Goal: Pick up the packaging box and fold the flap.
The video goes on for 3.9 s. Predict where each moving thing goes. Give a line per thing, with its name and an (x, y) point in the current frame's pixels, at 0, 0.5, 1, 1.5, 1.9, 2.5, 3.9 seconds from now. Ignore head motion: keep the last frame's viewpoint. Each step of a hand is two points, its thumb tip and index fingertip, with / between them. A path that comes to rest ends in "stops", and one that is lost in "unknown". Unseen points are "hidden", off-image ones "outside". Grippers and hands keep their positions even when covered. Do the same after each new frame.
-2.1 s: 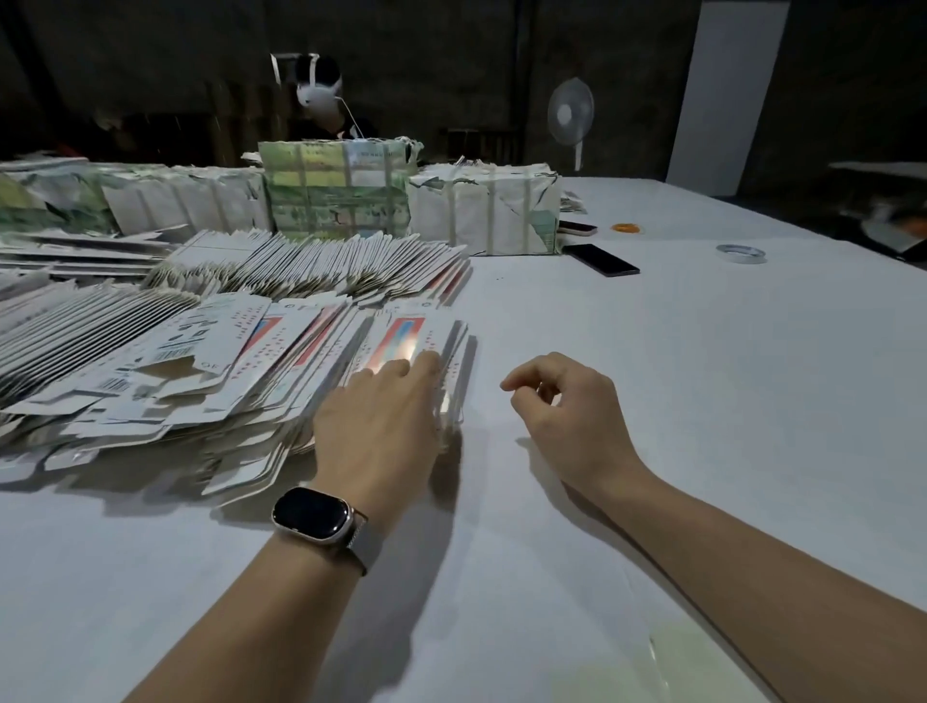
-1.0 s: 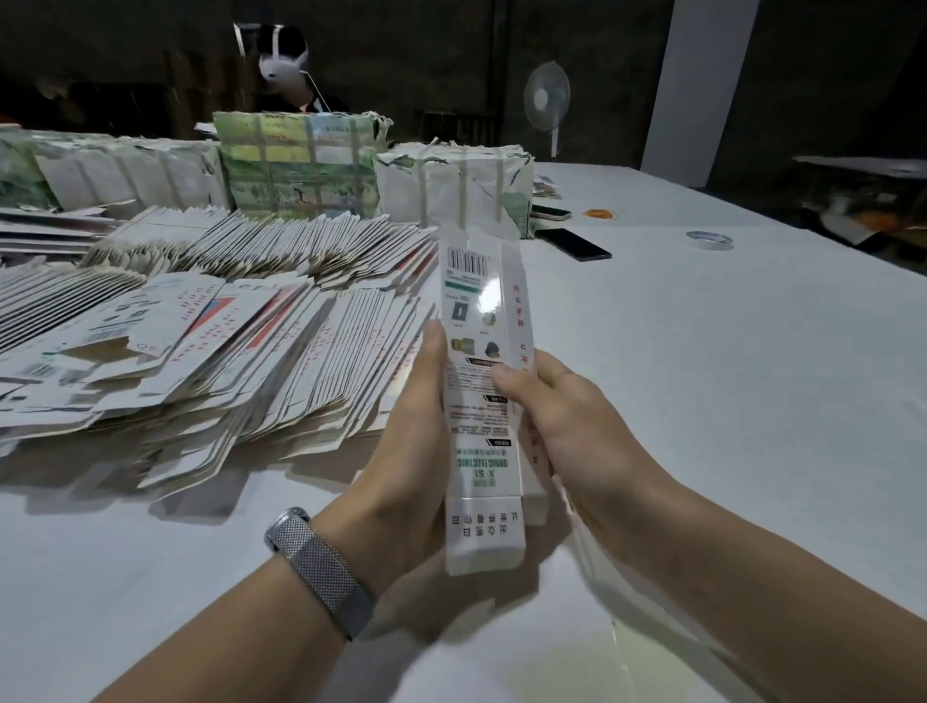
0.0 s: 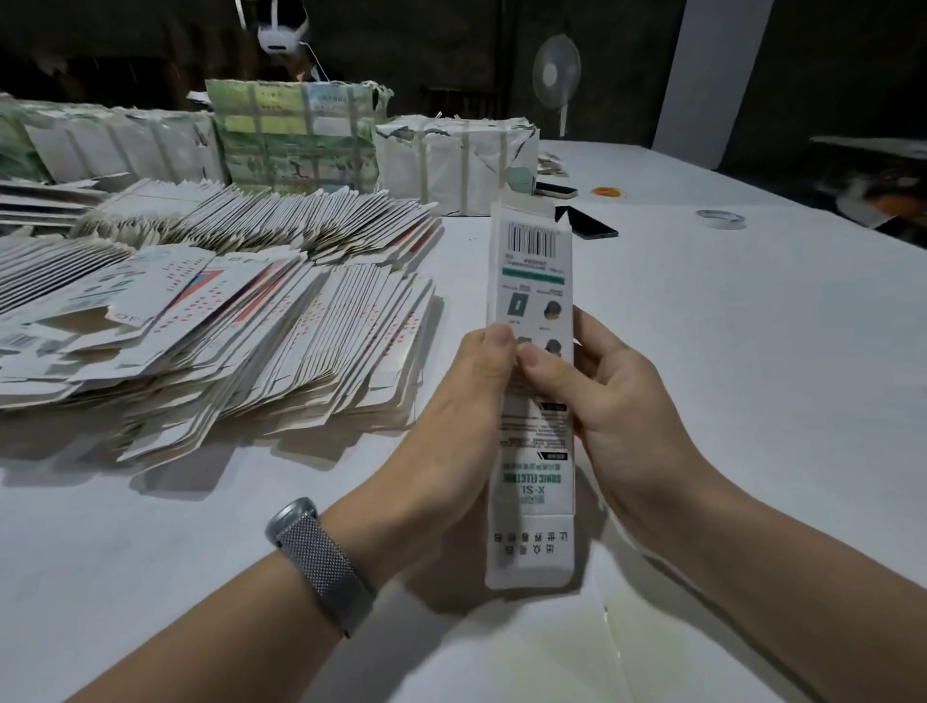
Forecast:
white toothbrush packaging box: (533, 399) (533, 408) (519, 420) (536, 435) (544, 441) (552, 449) (553, 467)
left hand: (504, 319)/(547, 331) (513, 347)/(538, 366) (506, 336)/(467, 233) (508, 334)/(501, 267) (517, 343)/(509, 274) (520, 353)/(514, 290) (530, 360)/(526, 299)
right hand: (525, 355)/(511, 307) (550, 343)/(526, 298) (532, 364)/(545, 273) (541, 370)/(541, 267) (556, 346)/(549, 272) (556, 353)/(546, 282) (559, 351)/(566, 304)

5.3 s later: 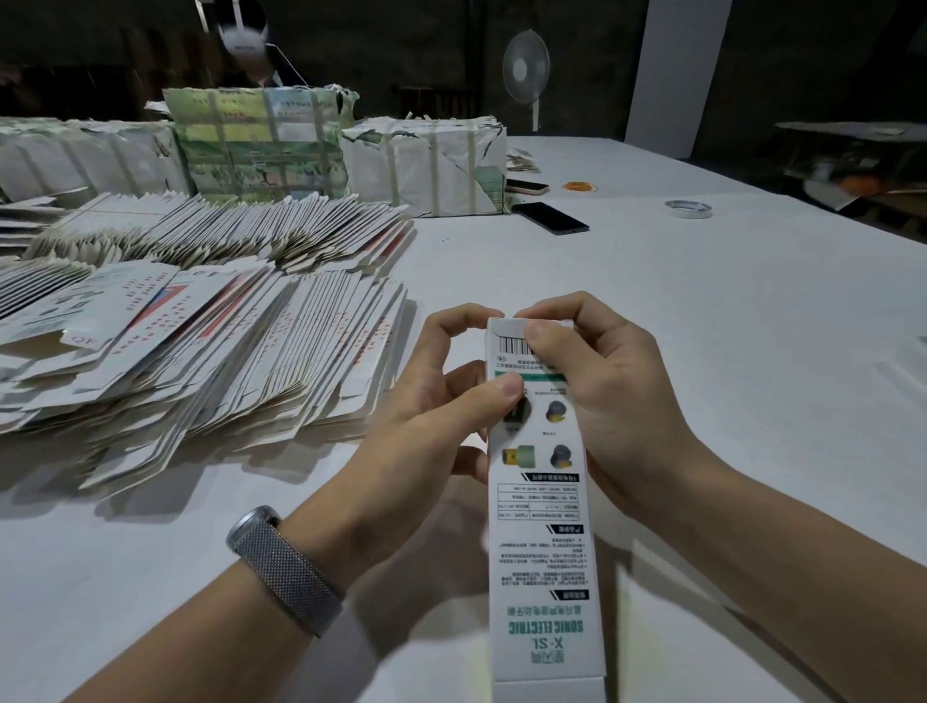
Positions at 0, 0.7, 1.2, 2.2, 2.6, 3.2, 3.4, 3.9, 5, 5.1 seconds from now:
white toothbrush packaging box: (539, 493) (548, 501) (553, 513) (564, 511) (559, 512) (539, 471) (542, 471) (526, 411) outside outside
left hand: (516, 384)/(512, 340) (532, 390)/(524, 303) (545, 401)/(529, 295) (541, 399)/(541, 319) (540, 394)/(534, 330) (508, 364)/(495, 315) (508, 364)/(482, 317) (474, 339)/(442, 300) unknown
right hand: (530, 327)/(520, 335) (529, 316)/(534, 337) (541, 313)/(537, 328) (546, 311)/(550, 340) (596, 283)/(577, 339) (511, 340)/(511, 312) (511, 343)/(502, 299) (467, 418)/(467, 308) (912, 366)/(912, 317) (797, 337)/(795, 298)

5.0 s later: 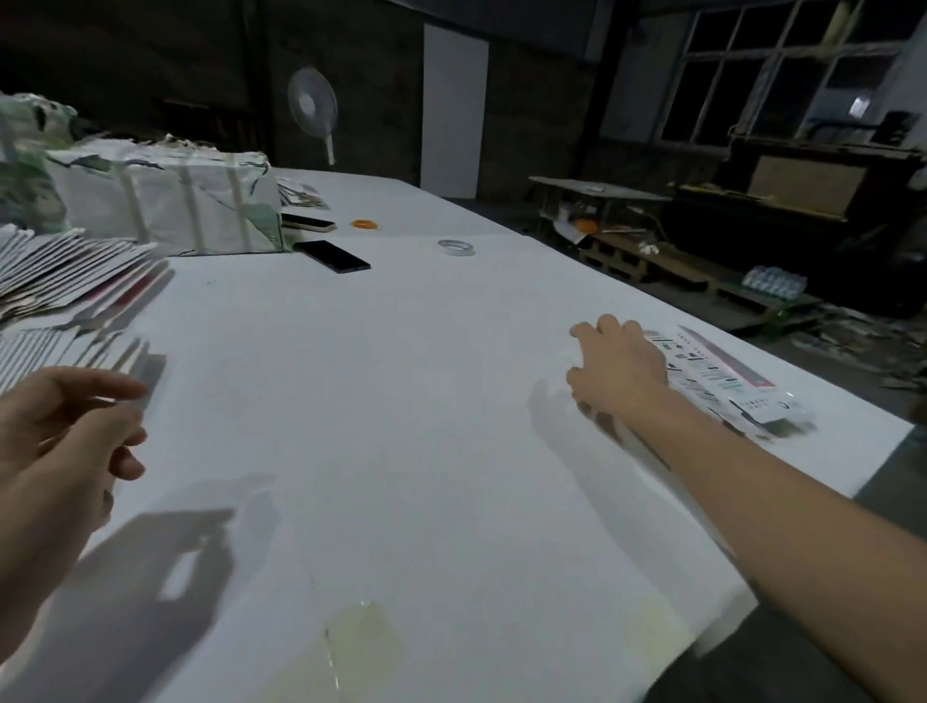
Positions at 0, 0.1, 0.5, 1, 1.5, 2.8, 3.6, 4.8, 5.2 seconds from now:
white toothbrush packaging box: (678, 394) (653, 398) hidden hidden hidden hidden hidden hidden hidden
white toothbrush packaging box: hidden hidden hidden outside outside (181, 518) (202, 489) (253, 513) (256, 517)
right hand: (579, 364)/(577, 329) (507, 353)/(506, 323) (87, 460)/(81, 440) (55, 449)/(46, 459) (69, 385)/(52, 399) (131, 474)/(137, 381) (208, 414)/(163, 374) (237, 418)/(209, 367) (250, 396)/(253, 351)

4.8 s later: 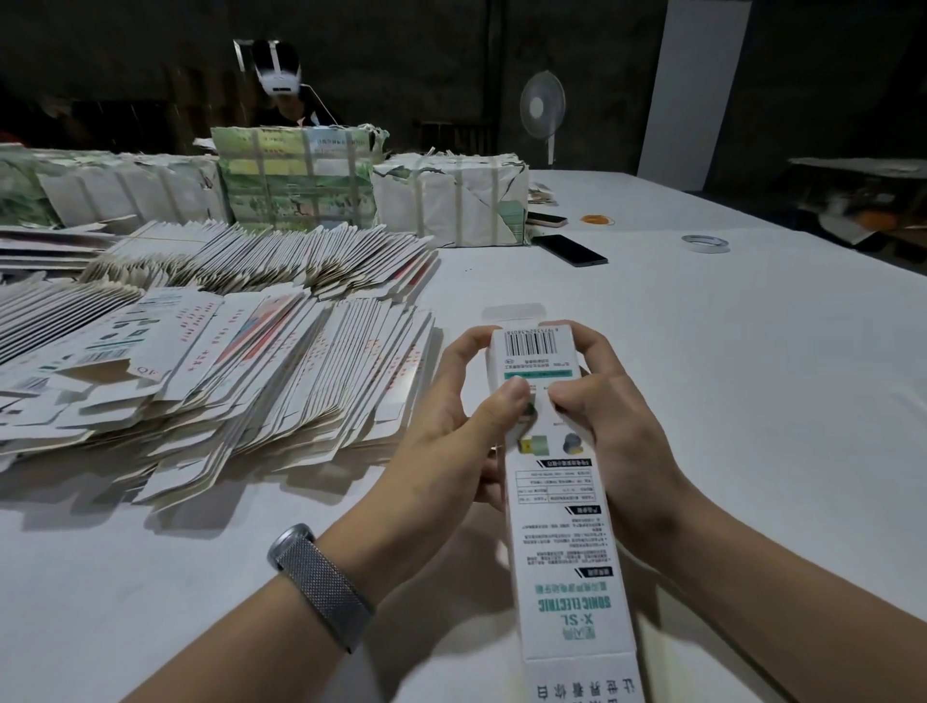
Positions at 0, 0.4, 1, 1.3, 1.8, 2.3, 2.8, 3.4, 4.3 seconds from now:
white toothbrush packaging box: (556, 486) (560, 496) (540, 497) (561, 500) (566, 519) (570, 524) (577, 529) (592, 533) (557, 530)
left hand: (523, 389)/(522, 345) (539, 390)/(530, 339) (526, 385)/(520, 334) (527, 401)/(526, 360) (541, 411)/(537, 367) (543, 408)/(539, 359) (550, 421)/(545, 361) (563, 433)/(530, 330) (552, 428)/(546, 356)
right hand: (550, 393)/(525, 342) (562, 374)/(567, 332) (548, 381)/(545, 340) (553, 383)/(535, 337) (553, 351)/(559, 368) (547, 362)/(536, 371) (539, 364)/(540, 373) (550, 356)/(542, 359) (561, 345)/(536, 366)

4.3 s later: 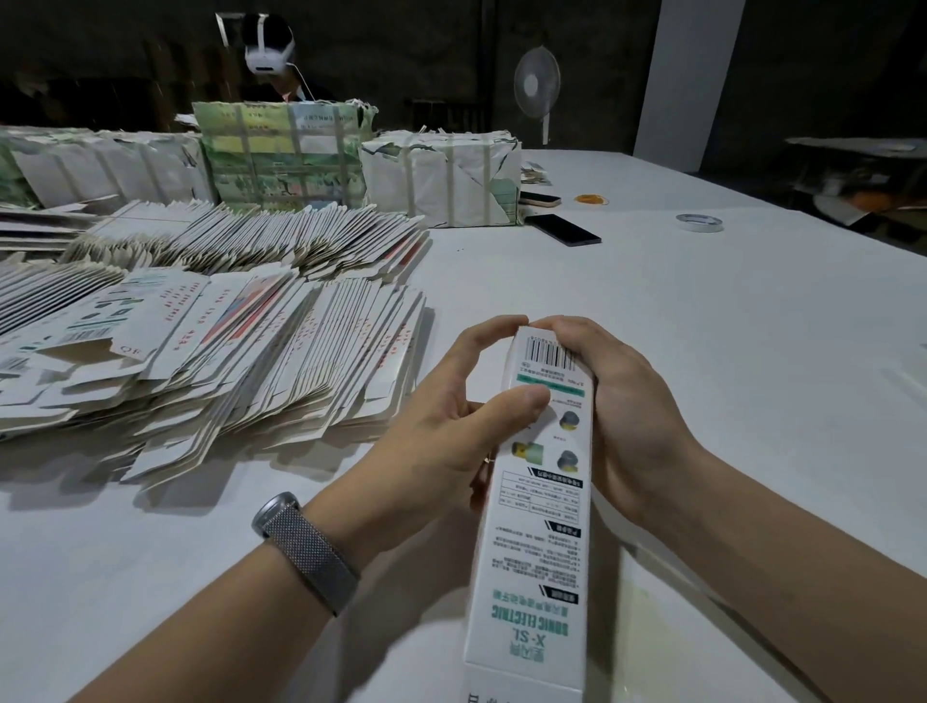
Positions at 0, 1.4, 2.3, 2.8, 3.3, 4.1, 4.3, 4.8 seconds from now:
white toothbrush packaging box: (539, 493) (528, 474) (630, 417) outside outside hidden hidden hidden
left hand: (540, 401)/(536, 330) (510, 346)/(479, 325) (448, 350)/(440, 312) (420, 377)/(414, 352) (448, 360)/(452, 357) (327, 349)/(316, 315) (329, 363)/(301, 295) (326, 356)/(342, 302)
right hand: (550, 320)/(526, 341) (519, 331)/(502, 333) (566, 402)/(564, 350) outside (669, 343)/(659, 323) (431, 398)/(407, 403) (434, 396)/(408, 403) (439, 390)/(413, 398)

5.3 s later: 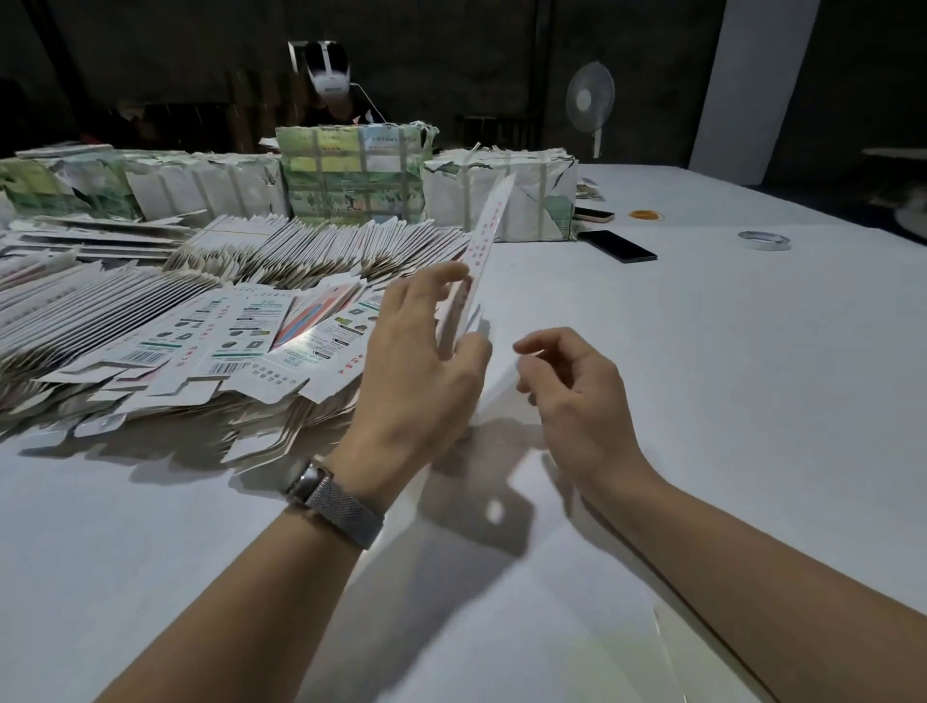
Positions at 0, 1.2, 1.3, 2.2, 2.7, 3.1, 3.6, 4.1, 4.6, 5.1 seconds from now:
white toothbrush packaging box: (471, 283) (543, 414) (541, 413) (559, 480) (567, 473) (574, 488) (576, 488) (579, 490) (566, 492) (580, 502)
left hand: (475, 334)/(470, 267) (518, 341)/(546, 338) (497, 333)/(547, 337) (532, 352)/(536, 347) (530, 353)/(539, 334) (547, 362)/(557, 348) (551, 363)/(548, 322) (552, 360)/(564, 352) (554, 373)/(563, 352) (566, 372)/(577, 352)
right hand: (523, 357)/(510, 351) (532, 356)/(528, 323) (525, 366)/(525, 322) (556, 390)/(546, 327) (555, 387)/(567, 328) (580, 378)/(579, 353) (585, 364)/(588, 322) (585, 364)/(572, 347) (570, 368)/(568, 361) (589, 336)/(595, 373)

